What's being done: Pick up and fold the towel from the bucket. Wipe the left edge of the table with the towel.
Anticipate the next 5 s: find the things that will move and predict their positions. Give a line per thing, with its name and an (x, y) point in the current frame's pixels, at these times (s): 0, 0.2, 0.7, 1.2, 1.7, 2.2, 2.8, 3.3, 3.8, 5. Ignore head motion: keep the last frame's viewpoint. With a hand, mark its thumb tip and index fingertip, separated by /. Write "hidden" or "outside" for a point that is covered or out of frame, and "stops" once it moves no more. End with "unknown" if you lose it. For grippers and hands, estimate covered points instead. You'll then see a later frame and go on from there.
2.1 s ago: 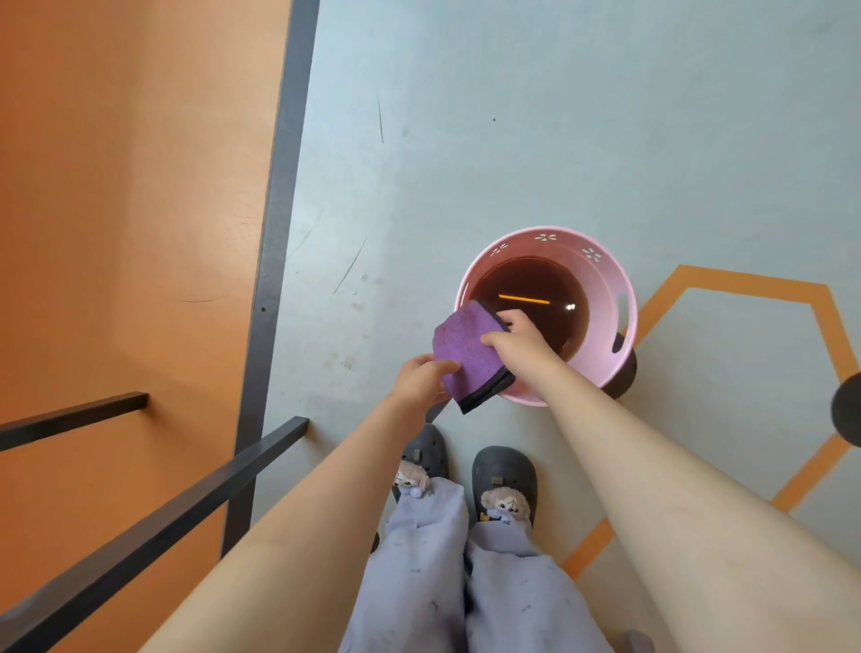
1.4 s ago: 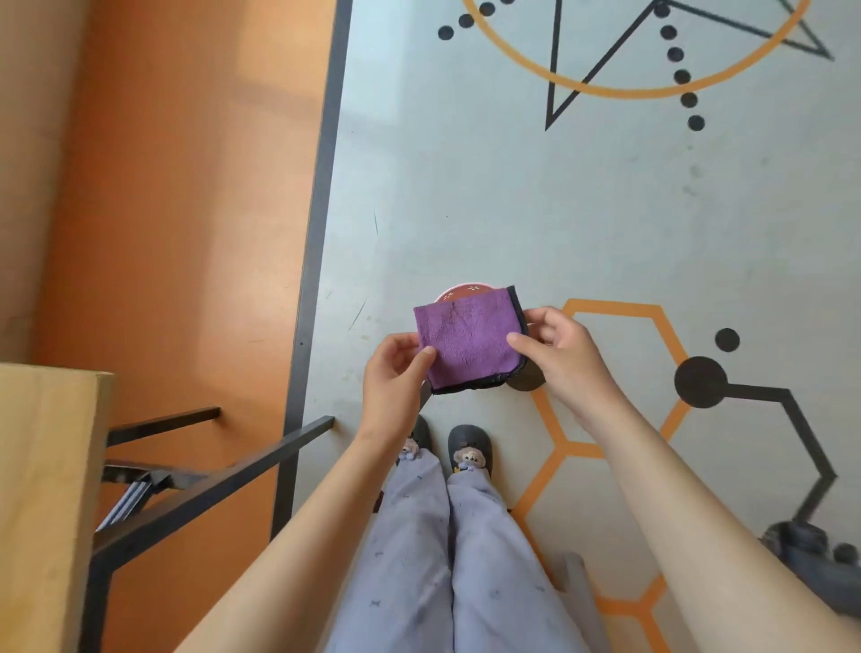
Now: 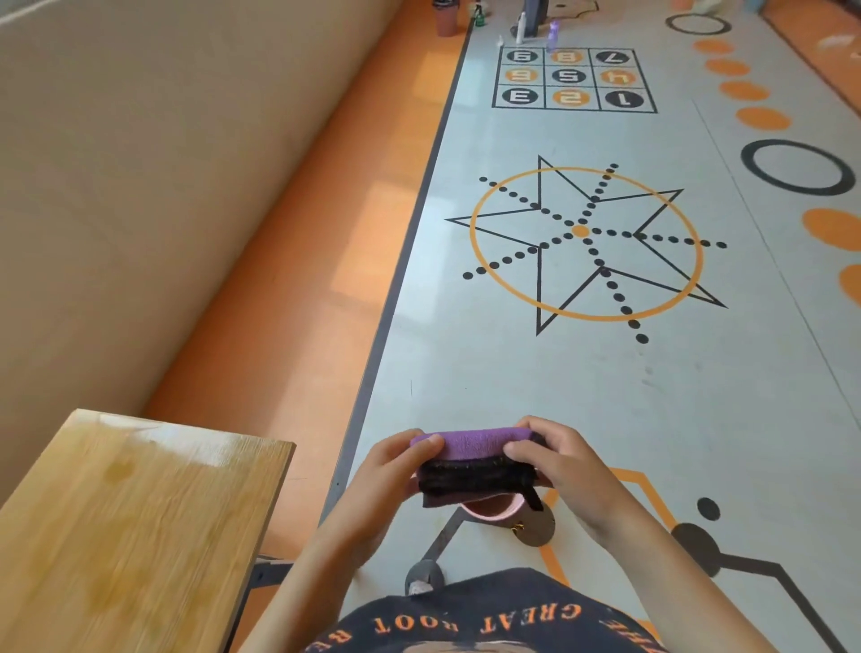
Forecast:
purple towel with black trim: (476, 464) (470, 455) (455, 456) (481, 447) (419, 500) (366, 642) outside hidden hidden hidden
left hand: (442, 438)/(447, 466) (452, 438)/(447, 443) (434, 454)/(427, 457) (481, 485)/(480, 447) (343, 575)/(342, 549) outside outside unknown
right hand: (502, 443)/(504, 459) (481, 442)/(497, 452) (459, 440)/(482, 447) (460, 440)/(474, 442) (415, 492)/(422, 489) (354, 642)/(367, 635) outside unknown

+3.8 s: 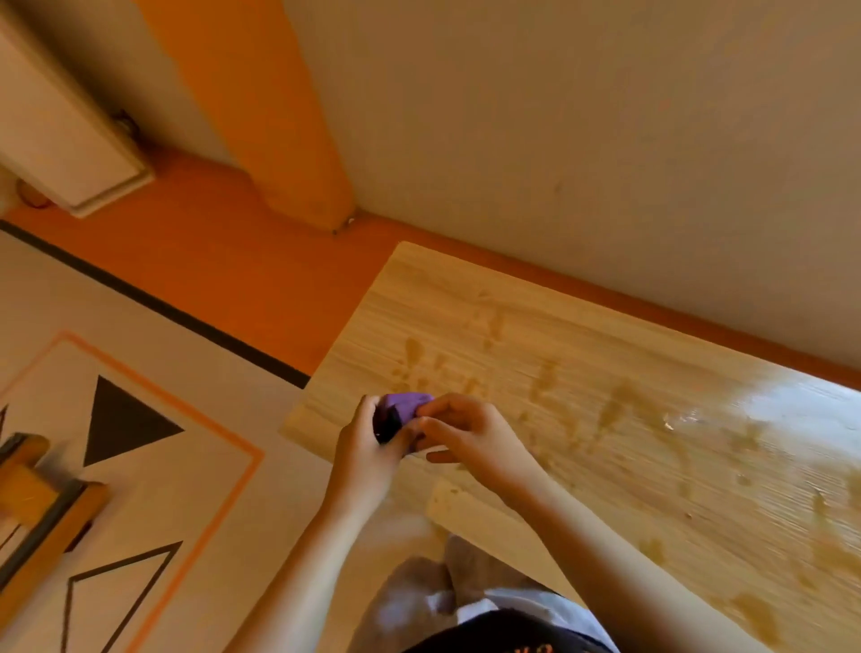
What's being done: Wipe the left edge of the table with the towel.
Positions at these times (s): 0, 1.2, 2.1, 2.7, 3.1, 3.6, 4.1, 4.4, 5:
purple towel with black trim: (401, 415) (346, 306) (369, 275) (356, 263) (376, 260) (329, 332) (344, 309) (299, 374) (282, 401)
left hand: (423, 418)/(406, 405) (350, 295)/(350, 297) (371, 265)/(373, 268) (356, 254)/(363, 256) (380, 251)/(383, 255) (329, 323)/(340, 326) (345, 302)/(351, 304) (300, 367)/(312, 369) (287, 390)/(297, 393)
right hand: (422, 421)/(419, 424) (418, 272)/(435, 251) stops

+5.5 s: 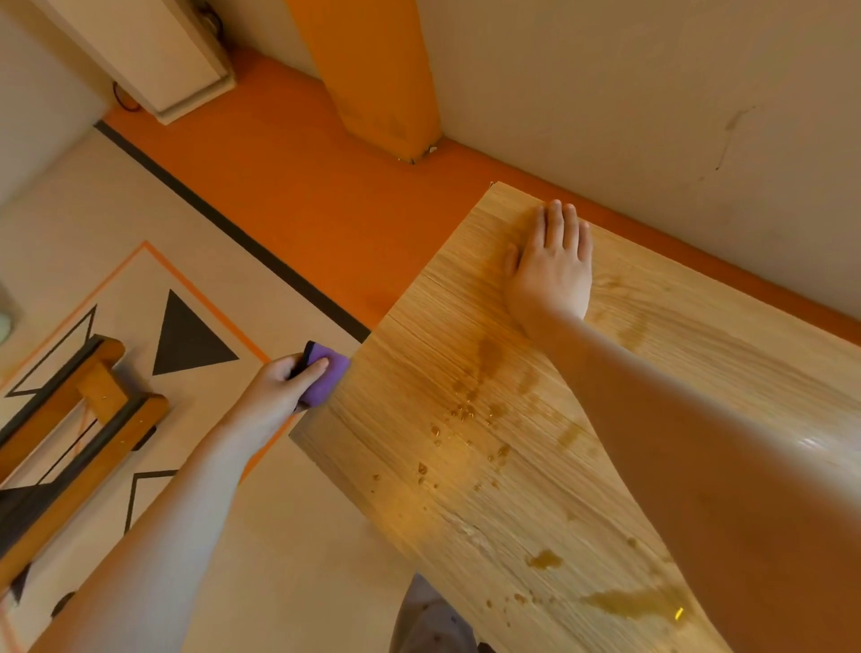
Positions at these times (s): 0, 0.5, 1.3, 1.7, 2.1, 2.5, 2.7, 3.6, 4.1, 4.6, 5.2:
purple towel with black trim: (321, 373) (269, 465) (286, 457) (318, 490) (327, 500) (373, 549) (299, 507) (363, 537) (471, 640) outside outside
left hand: (326, 361)/(337, 366) (262, 447)/(275, 446) (281, 442)/(286, 446) (311, 482)/(316, 472) (325, 487)/(330, 490) (360, 537)/(369, 530) (296, 496)/(301, 492) (360, 522)/(370, 528) (469, 633)/(469, 621) outside/(500, 644) outside
right hand: (518, 241)/(549, 204) (520, 240)/(551, 201) (520, 245)/(548, 206) (526, 242)/(547, 206) (471, 496)/(455, 458) (445, 579)/(422, 540) (436, 581)/(418, 543) outside/(553, 621) outside outside outside

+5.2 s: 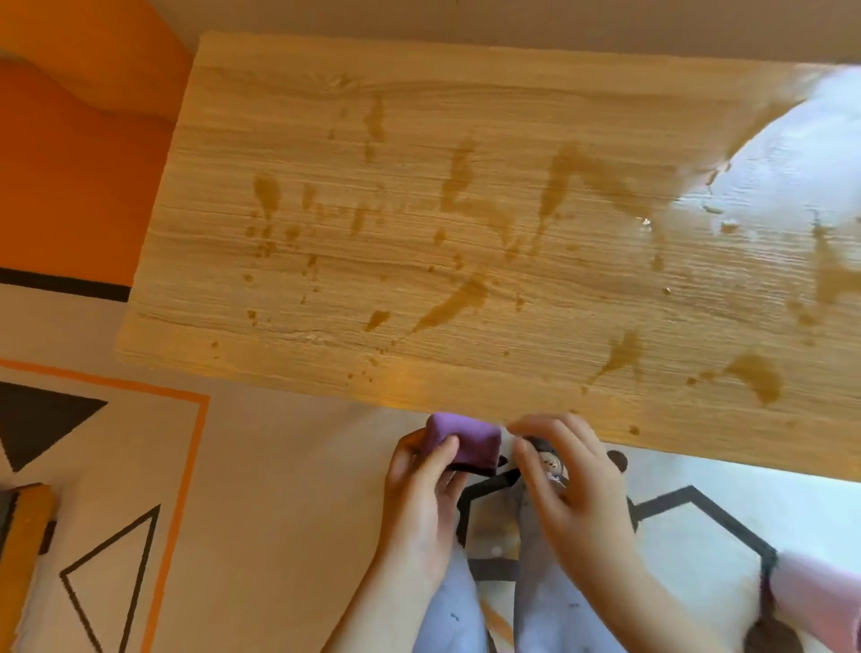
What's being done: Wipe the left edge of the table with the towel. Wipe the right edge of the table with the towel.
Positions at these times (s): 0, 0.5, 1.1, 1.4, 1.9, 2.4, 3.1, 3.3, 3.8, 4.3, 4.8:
purple towel with black trim: (463, 443) (479, 438) (610, 469) (517, 452) (626, 468) (822, 509) outside outside outside outside outside
left hand: (461, 444)/(450, 431) (438, 432)/(438, 441) (487, 389)/(491, 368) (495, 389)/(503, 364) (492, 393)/(498, 365) (573, 423)/(593, 403) (838, 480)/outside (842, 479)/outside (848, 479)/outside outside outside
right hand: (522, 440)/(508, 439) (483, 430)/(473, 440) (606, 466)/(608, 457) (514, 446)/(515, 440) (623, 467)/(629, 459) (810, 504)/(827, 498) outside outside outside outside outside

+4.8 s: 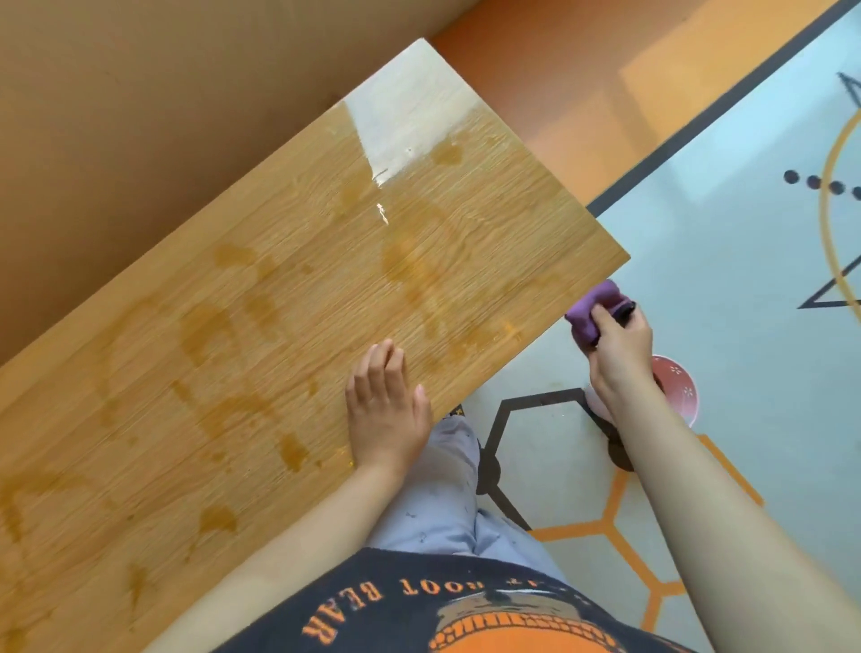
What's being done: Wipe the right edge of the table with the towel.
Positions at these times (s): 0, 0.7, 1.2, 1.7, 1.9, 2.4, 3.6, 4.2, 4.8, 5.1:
purple towel with black trim: (597, 311) (633, 278) (637, 233) (592, 191) (638, 235) (561, 162) (498, 97) (460, 48) (449, 41) (392, 14)
left hand: (417, 389)/(394, 356) (417, 387)/(393, 352) (414, 358)/(399, 359) (408, 352)/(394, 357) (408, 352)/(393, 356) (410, 350)/(394, 355) stops
right hand: (592, 316)/(597, 306) (632, 289)/(627, 271) (638, 232)/(641, 235) (587, 195)/(572, 192) (635, 236)/(626, 236) (558, 159)/(542, 152) (488, 101)/(474, 98) (456, 51)/(443, 33) (443, 50)/(430, 39) (391, 15)/(384, 6)

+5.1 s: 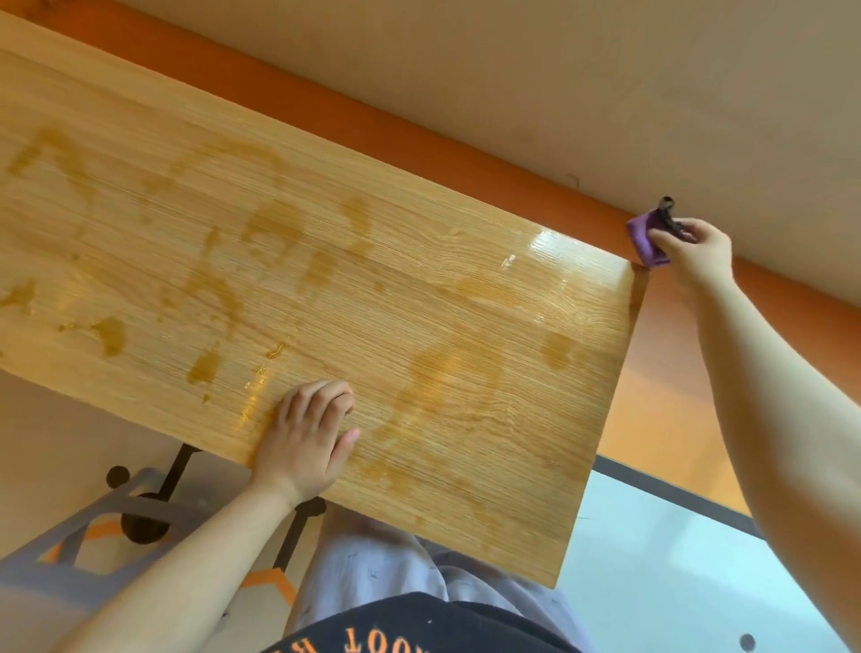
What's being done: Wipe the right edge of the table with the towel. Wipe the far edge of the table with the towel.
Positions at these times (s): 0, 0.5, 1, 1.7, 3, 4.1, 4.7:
purple towel with black trim: (654, 236) (570, 220) (593, 230) (509, 197) (442, 174) (438, 171) (296, 110)
left hand: (352, 430)/(346, 404) (357, 421)/(347, 400) (352, 432)/(346, 405) (354, 422)/(348, 403) (362, 434)/(355, 402) (197, 216)/(214, 200) (198, 214)/(217, 198)
right hand: (652, 236)/(657, 224) (567, 217)/(561, 210) (591, 229)/(589, 218) (510, 195)/(506, 189) (437, 170)/(448, 163) (437, 172)/(441, 173) (289, 115)/(296, 119)

